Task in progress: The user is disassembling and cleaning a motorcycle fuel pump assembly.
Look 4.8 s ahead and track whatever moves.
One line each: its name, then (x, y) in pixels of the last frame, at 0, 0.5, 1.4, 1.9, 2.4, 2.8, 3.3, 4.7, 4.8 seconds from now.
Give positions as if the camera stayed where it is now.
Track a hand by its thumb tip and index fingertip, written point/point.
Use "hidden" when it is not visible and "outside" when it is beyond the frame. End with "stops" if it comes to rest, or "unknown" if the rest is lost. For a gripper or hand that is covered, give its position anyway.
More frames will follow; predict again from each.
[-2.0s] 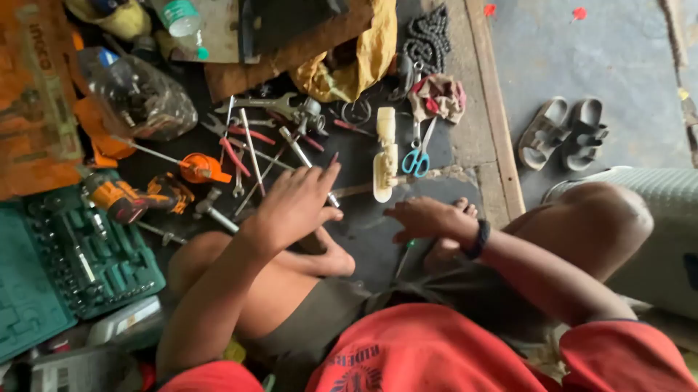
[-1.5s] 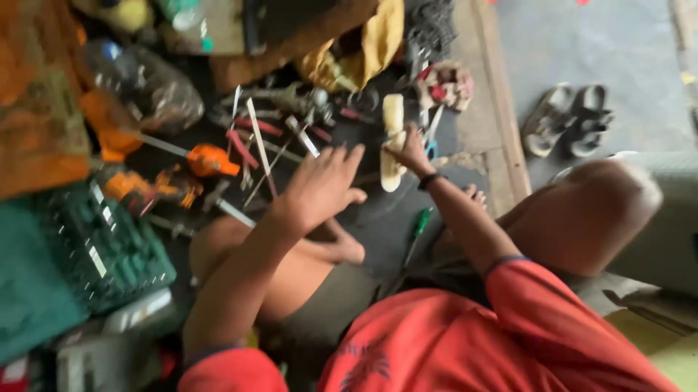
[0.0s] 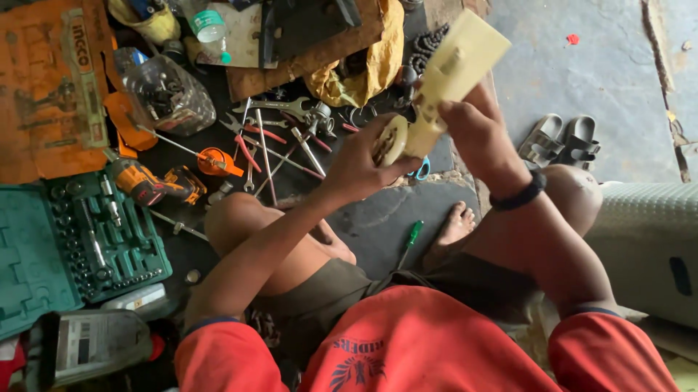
cream plastic fuel pump body with oval flange: (404, 138) (403, 182) (388, 190) (393, 168) (384, 164) (376, 171) (378, 177) (380, 185) (379, 184)
cream plastic fuel pump strainer cover: (462, 60) (487, 95) (442, 126) (449, 123) (459, 130) (455, 139) (450, 145) (442, 158) (441, 156)
left hand: (419, 166)/(404, 118) (402, 193)/(400, 162) (383, 169)/(391, 182) (403, 195)/(387, 152) (398, 191)/(386, 147) (404, 200)/(388, 159) (405, 206)/(399, 156) (412, 212)/(407, 175) (411, 210)/(403, 153)
right hand: (449, 100)/(439, 68) (471, 133)/(463, 104) (443, 147)/(434, 121) (444, 142)/(451, 113) (481, 149)/(499, 76) (459, 165)/(481, 113) (455, 180)/(461, 123) (444, 198)/(449, 133) (448, 187)/(449, 131)

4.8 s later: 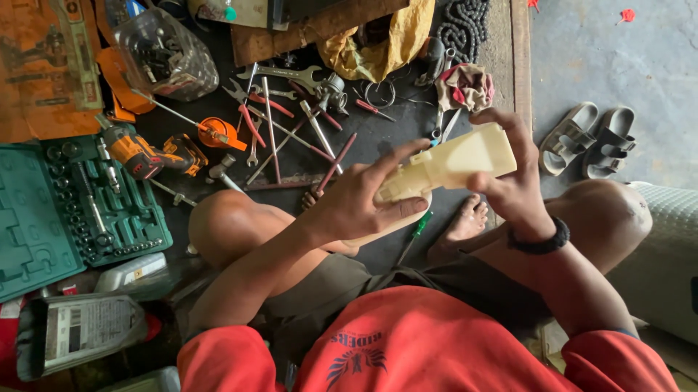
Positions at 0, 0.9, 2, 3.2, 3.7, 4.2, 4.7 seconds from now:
cream plastic fuel pump body with oval flange: (399, 192) (393, 199) (389, 203) (373, 200) (379, 210) (380, 211) (386, 200)
cream plastic fuel pump strainer cover: (471, 157) (469, 172) (462, 195) (464, 174) (476, 188) (481, 200) (468, 192)
left hand: (427, 208)/(425, 143) (412, 221)/(418, 165) (406, 225)/(409, 173) (388, 164)/(410, 184) (400, 190)/(415, 195) (403, 211)/(413, 186) (402, 226)/(405, 155)
right hand: (471, 187)/(480, 121) (460, 193)/(469, 151) (446, 206)/(440, 181) (512, 151)/(456, 142) (483, 204)/(467, 170) (496, 229)/(475, 189) (468, 221)/(471, 175)

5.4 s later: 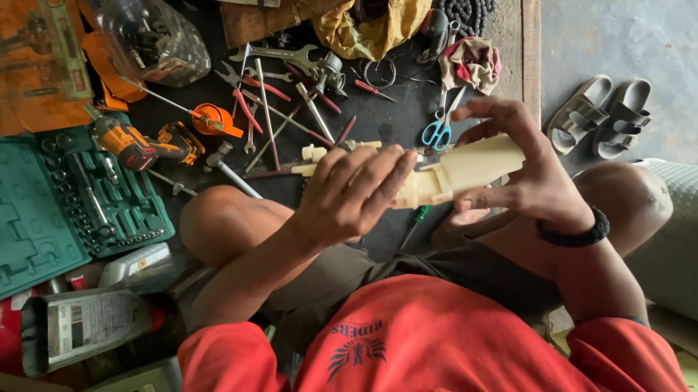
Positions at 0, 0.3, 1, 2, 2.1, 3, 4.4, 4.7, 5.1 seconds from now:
cream plastic fuel pump body with oval flange: (382, 180) (384, 183) (388, 196) (393, 214) (395, 212) (395, 205) (391, 176) (391, 176) (381, 166)
cream plastic fuel pump strainer cover: (478, 164) (482, 181) (488, 202) (482, 199) (484, 188) (497, 170) (551, 117) (552, 117) (604, 111)
left hand: (392, 174)/(408, 151) (388, 174)/(403, 141) (404, 214)/(414, 149) (409, 252)/(416, 187) (414, 241)/(415, 208) (409, 205)/(419, 192) (408, 198)/(396, 144) (406, 194)/(397, 142) (388, 179)/(378, 134)
right hand: (456, 203)/(464, 119) (461, 215)/(480, 170) (463, 234)/(484, 201) (461, 234)/(484, 195) (469, 222)/(487, 171) (498, 211)/(522, 142) (588, 115)/(594, 95) (594, 113)/(590, 91) (662, 107)/(635, 80)

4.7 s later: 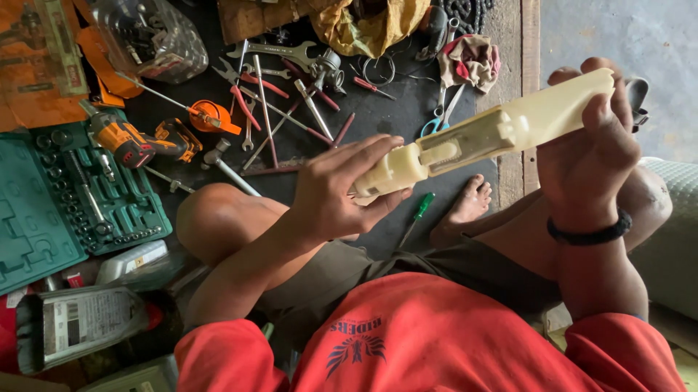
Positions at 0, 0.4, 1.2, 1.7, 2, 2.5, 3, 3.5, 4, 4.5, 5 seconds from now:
cream plastic fuel pump body with oval flange: (390, 171) (380, 161) (385, 171) (371, 188) (364, 178) (353, 178) (362, 188) (366, 147) (373, 146) stops
cream plastic fuel pump strainer cover: (554, 111) (607, 105) (593, 105) (588, 110) (615, 141) (597, 157) (567, 167) (593, 109) (564, 110) (551, 103) (545, 99)
left hand: (406, 189)/(397, 137) (387, 175)/(377, 128) (390, 186)/(386, 138) (380, 182)/(393, 190) (381, 182)/(387, 175) (372, 196)/(368, 200) (383, 194)/(392, 193) (356, 136)/(370, 108) (353, 138)/(368, 97) (357, 148)/(372, 97) (371, 155)/(373, 98)
right hand: (597, 107)/(593, 84) (666, 100)/(639, 74) outside/(689, 76) outside (693, 134)/(659, 96) (666, 140)/(642, 110) (629, 159)/(605, 114) (651, 142)/(647, 95) (601, 134)/(634, 82) (582, 127)/(589, 86) (565, 119)/(590, 77)

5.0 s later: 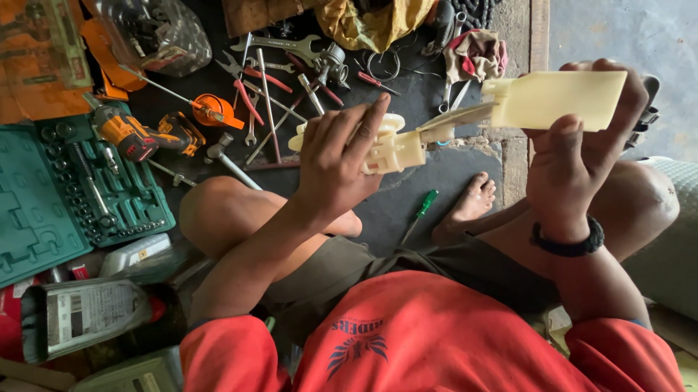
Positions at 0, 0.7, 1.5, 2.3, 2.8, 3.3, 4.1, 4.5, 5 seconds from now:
cream plastic fuel pump body with oval flange: (384, 147) (392, 150) (391, 153) (402, 172) (400, 196) (397, 194) (384, 192) stops
cream plastic fuel pump strainer cover: (556, 100) (528, 94) (526, 90) (525, 101) (497, 113) (498, 109) (483, 104) stops
left hand: (377, 153)/(381, 96) (406, 175)/(397, 117) (410, 178)/(399, 130) (418, 191)/(410, 146) (446, 198)/(428, 151) (441, 185)/(424, 139) (429, 174)/(422, 129) stops
right hand: (576, 121)/(603, 78) (532, 105)/(573, 51) (500, 134)/(567, 41) (507, 135)/(552, 88) (472, 145)/(528, 99) (469, 145)/(529, 96) (467, 138)/(506, 90) (467, 134)/(502, 90) (472, 137)/(506, 89)

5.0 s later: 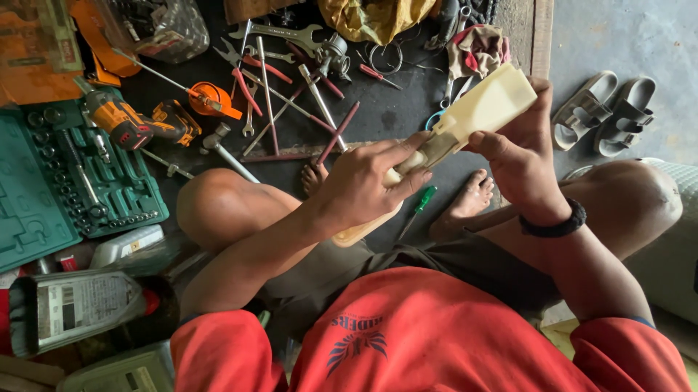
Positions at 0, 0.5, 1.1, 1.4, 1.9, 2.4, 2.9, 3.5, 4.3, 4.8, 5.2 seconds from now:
cream plastic fuel pump body with oval flange: (384, 188) (382, 190) (382, 197) (383, 197) (392, 181) (397, 170) (402, 167) (403, 176) (400, 183) (398, 178) (397, 170)
cream plastic fuel pump strainer cover: (487, 106) (456, 127) (449, 140) (442, 150) (481, 125) (477, 124) (477, 132) (475, 147) (464, 158) (469, 151) (476, 146)
left hand: (429, 177)/(427, 131) (437, 183)/(401, 130) (435, 211)/(385, 91) (435, 206)/(385, 89) (407, 215)/(411, 119) (425, 185)/(416, 138) (423, 186)/(418, 132) (433, 200)/(420, 156) (423, 204)/(408, 170) (424, 199)/(416, 150) (414, 189)/(410, 152)
right hand: (477, 137)/(512, 90) (446, 161)/(479, 107) (435, 175)/(464, 95) (425, 186)/(454, 109) (453, 156)/(494, 83) (449, 156)/(498, 89) (449, 162)/(491, 101) (454, 158)/(465, 127) (442, 169)/(451, 150) (458, 170)/(460, 125) (469, 163)/(467, 126)

